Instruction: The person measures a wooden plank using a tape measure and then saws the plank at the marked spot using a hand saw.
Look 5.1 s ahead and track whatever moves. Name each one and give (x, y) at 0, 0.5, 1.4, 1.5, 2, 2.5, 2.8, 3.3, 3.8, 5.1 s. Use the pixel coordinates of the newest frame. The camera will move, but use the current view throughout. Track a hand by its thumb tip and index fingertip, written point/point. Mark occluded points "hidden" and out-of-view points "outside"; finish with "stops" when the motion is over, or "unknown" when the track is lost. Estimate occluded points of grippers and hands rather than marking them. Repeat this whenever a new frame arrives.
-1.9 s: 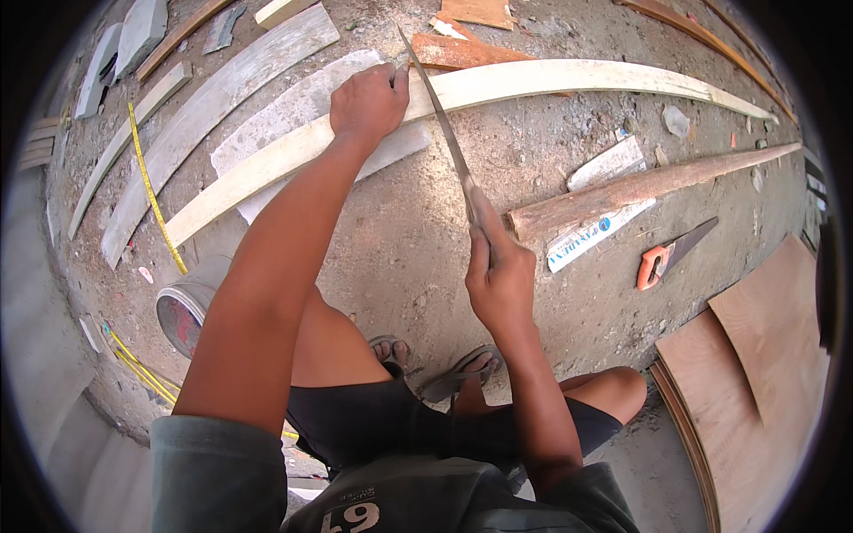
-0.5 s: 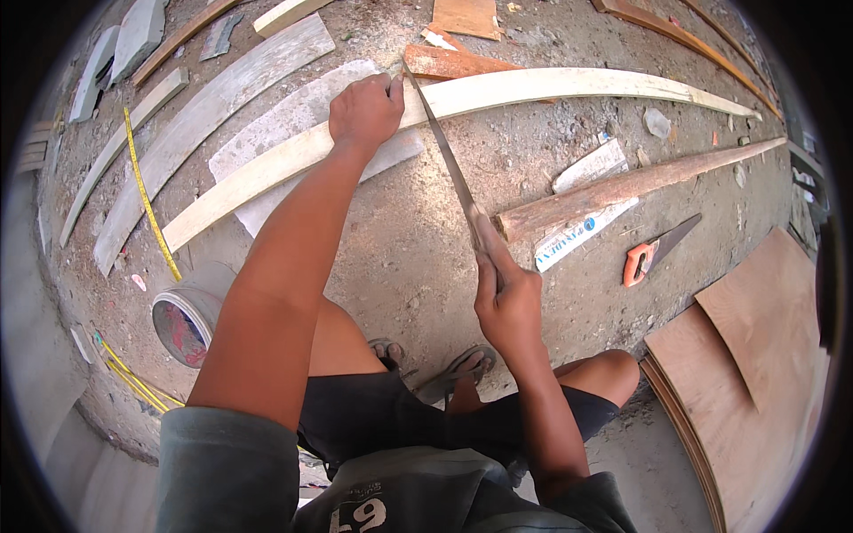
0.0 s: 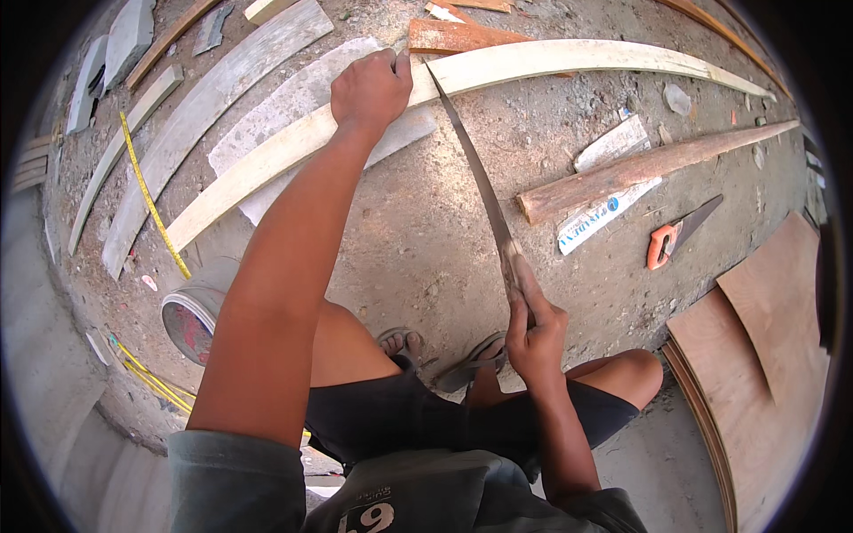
hand saw with wooden handle: (486, 193) (487, 198) (490, 204) (475, 155) (466, 102) (456, 66) (494, 190) (492, 182) (482, 169) (704, 202)
short pale wooden plank piece: (277, 155) (274, 156) (287, 153) (288, 154) (299, 149) (305, 148) (289, 156) (295, 155) (285, 159) (327, 146)
left hand: (406, 54)/(391, 71) (407, 58)/(389, 74) (412, 56)/(395, 75) (412, 56)/(397, 73) (417, 52)/(403, 70) (424, 52)/(407, 70) (403, 59)/(389, 75) (408, 57)/(395, 73) (409, 56)/(395, 71) (425, 56)/(415, 70)
right hand: (512, 267)/(514, 229) (503, 278)/(508, 246) (511, 271)/(509, 239) (504, 237)/(501, 204) (492, 195)/(500, 162) (488, 162)/(496, 131) (514, 267)/(523, 227) (517, 266)/(529, 225) (507, 235)/(517, 192) (693, 289)/(707, 269)

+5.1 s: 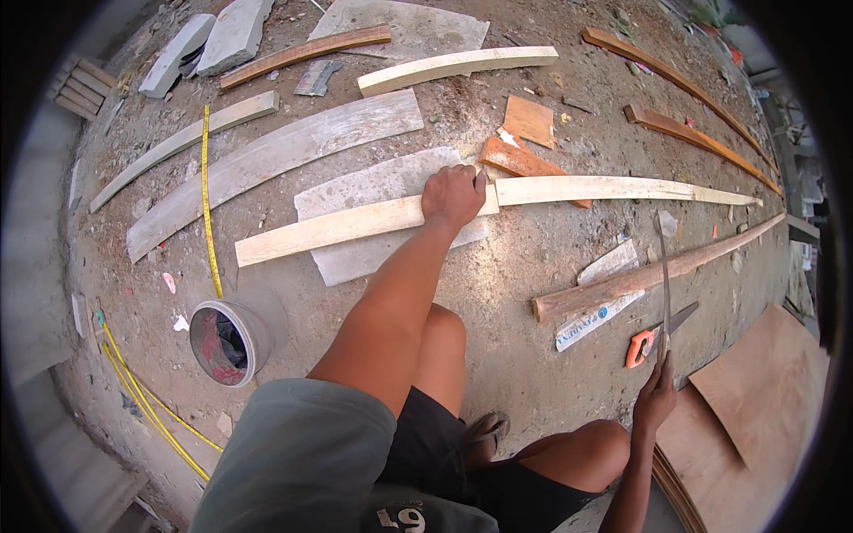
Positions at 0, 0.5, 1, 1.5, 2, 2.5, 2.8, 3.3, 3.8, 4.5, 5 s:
hand saw with wooden handle: (666, 300) (614, 315) stops
long pale wooden plank: (620, 188) (620, 188) (620, 188) (636, 187) (602, 170) (454, 189) (387, 197) stops
short pale wooden plank piece: (363, 223) (357, 223) (374, 199) (494, 83) stops
yellow tape measure: (207, 213) (207, 213) (207, 213) (207, 213) (207, 213) (207, 213) (207, 213) (198, 218) (160, 269) (344, 195) (296, 204)
left hand: (479, 174)/(466, 182) (488, 184)/(467, 184) (415, 210)/(413, 169) (556, 208)/(549, 163) (496, 191)/(495, 151) (246, 257)/(238, 225) (186, 252)/(176, 251) (214, 293)/(220, 278) (157, 270)/(159, 263) (233, 313)/(239, 323) (190, 247)/(193, 260)
right hand: (656, 367)/(667, 350) (536, 309)/(537, 298) (498, 302)/(496, 290) (498, 307)/(498, 295) (502, 304)/(501, 291) (501, 301)/(500, 289) (496, 301)/(494, 290) (500, 304)/(496, 293) (499, 302)/(497, 288) (425, 203)/(370, 190) (475, 175)/(453, 151)

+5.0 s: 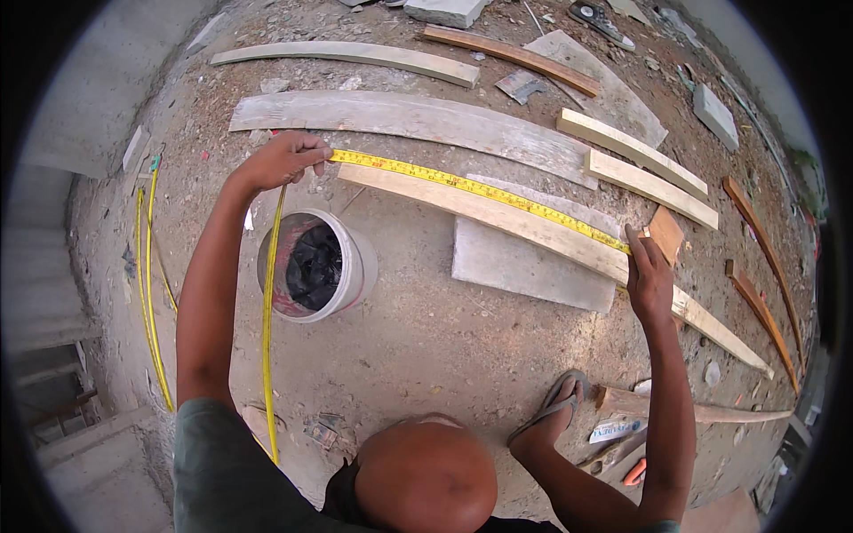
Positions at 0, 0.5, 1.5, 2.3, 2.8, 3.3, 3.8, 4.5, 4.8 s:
yellow tape measure: (473, 188) (453, 204) (454, 198) (455, 200) (448, 201) (490, 214) (488, 218) (494, 204) (491, 213)
left hand: (330, 156)/(320, 172) (331, 170)/(326, 174) (329, 169)/(327, 176) (330, 171)/(328, 180) (326, 169)/(326, 176) (312, 168)/(311, 176) (303, 167)/(302, 175) stops
right hand: (630, 256)/(628, 227) (590, 263)/(592, 243) (608, 262)/(612, 257) (609, 260)/(613, 258) (606, 263)/(611, 257) (600, 271)/(603, 262) (595, 272)/(598, 265) (600, 253)/(602, 252) (597, 263)/(600, 260)

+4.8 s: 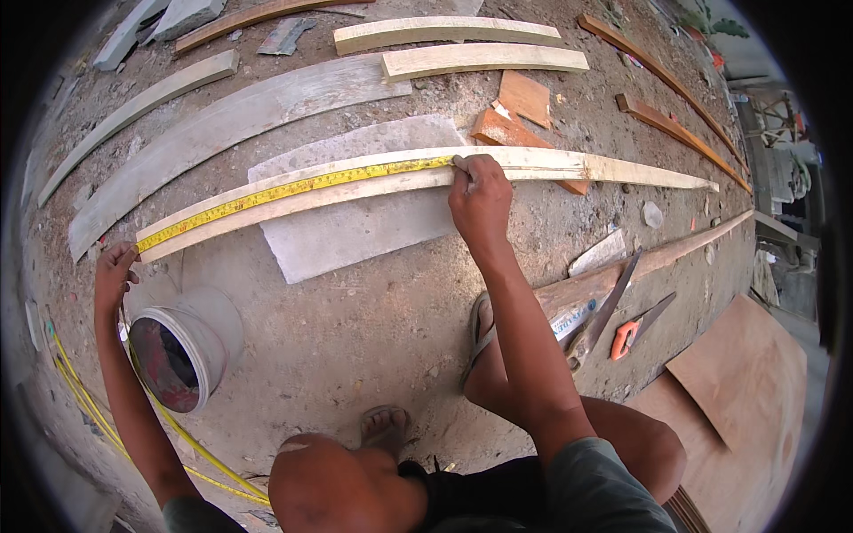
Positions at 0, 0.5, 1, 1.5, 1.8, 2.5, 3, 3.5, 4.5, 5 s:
hand saw with wooden handle: (606, 309) (606, 309) (606, 309) (606, 309) (606, 309) (606, 309) (609, 308) (605, 321) (575, 228) (586, 243)
long pale wooden plank: (426, 169) (426, 169) (446, 163) (482, 171) (486, 172) (479, 176) (518, 169) (507, 172) (494, 176) (503, 172)
yellow tape measure: (293, 188) (290, 177) (135, 193) stops
left hand: (132, 246)/(136, 253) (131, 249)/(136, 251) (108, 257)/(89, 240) (345, 222)/(329, 182) (351, 221)/(334, 181) (325, 234)/(304, 194) (471, 199)/(467, 148) (470, 198)/(470, 152) (474, 161)/(451, 161) (476, 160)/(451, 162)
right hand: (458, 170)/(460, 166) (459, 155)/(462, 145) (522, 181)/(508, 138) (561, 181)/(558, 150) (466, 238)/(478, 211) (449, 240)/(468, 215) (555, 339)/(565, 332) (554, 366)/(565, 358) (527, 299)/(528, 308) (524, 291)/(529, 306)

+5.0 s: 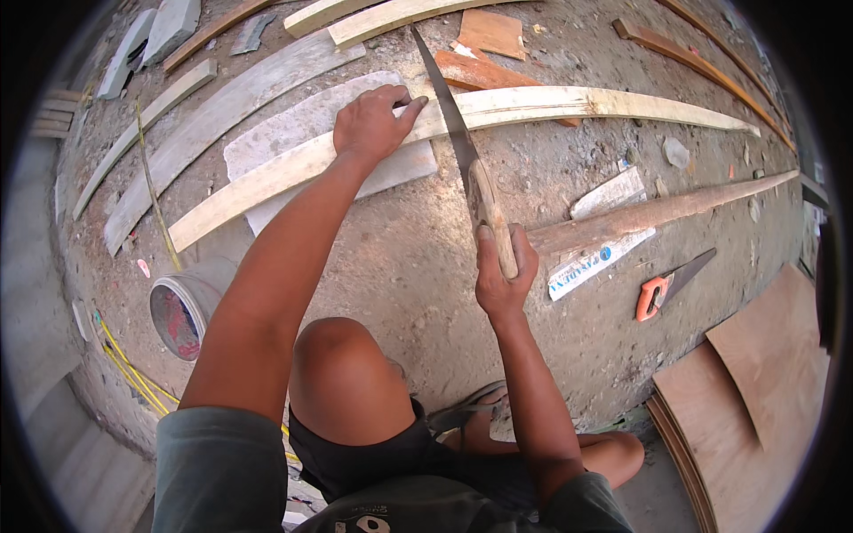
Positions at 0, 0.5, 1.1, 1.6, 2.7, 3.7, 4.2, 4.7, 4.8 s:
hand saw with wooden handle: (467, 153) (455, 161) (454, 171) (455, 173) (454, 151) (457, 177) (455, 152) (449, 142) (460, 199)
long pale wooden plank: (460, 111) (457, 112) (449, 113) (447, 113) (454, 113) (442, 114) (455, 112) (453, 113) (447, 113)
right hand: (481, 231)/(489, 248) (469, 234)/(476, 249) (465, 245)/(476, 259) (466, 242)/(474, 254) (467, 228)/(473, 239) (469, 250)/(478, 262) (470, 234)/(476, 247) (469, 229)/(475, 241) (475, 282)/(482, 293)

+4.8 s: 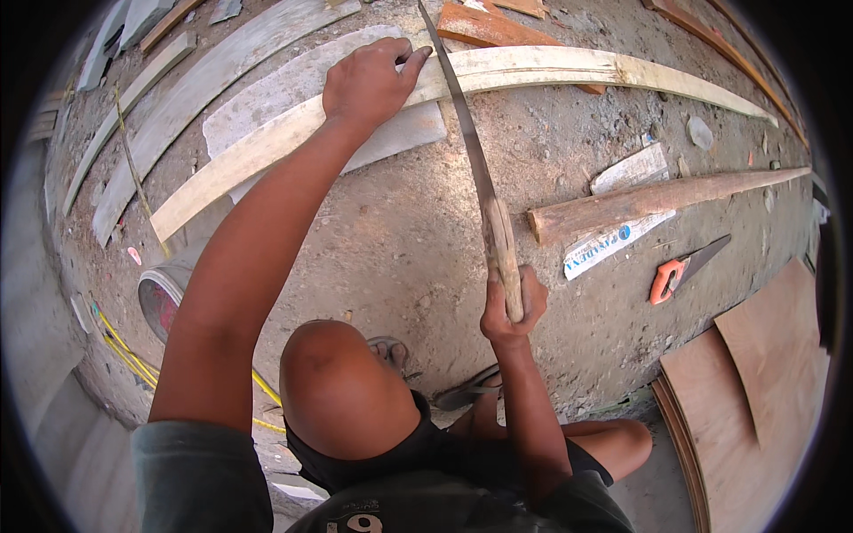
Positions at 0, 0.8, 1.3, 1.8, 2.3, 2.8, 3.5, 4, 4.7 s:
hand saw with wooden handle: (480, 173) (467, 101) (476, 119) (464, 102) (475, 146) (480, 181) (476, 87) (473, 90) (486, 213)
long pale wooden plank: (460, 71) (463, 71) (469, 71) (474, 70) (472, 70) (464, 70) (488, 69) (485, 70) (460, 67)
right hand: (491, 264)/(498, 278) (483, 182)/(491, 185) (501, 213)/(506, 167) (506, 195)/(509, 153) (511, 242)/(514, 192) (509, 267)/(515, 218) (500, 205)/(505, 163) (494, 186)/(500, 143) (508, 303)/(514, 267)

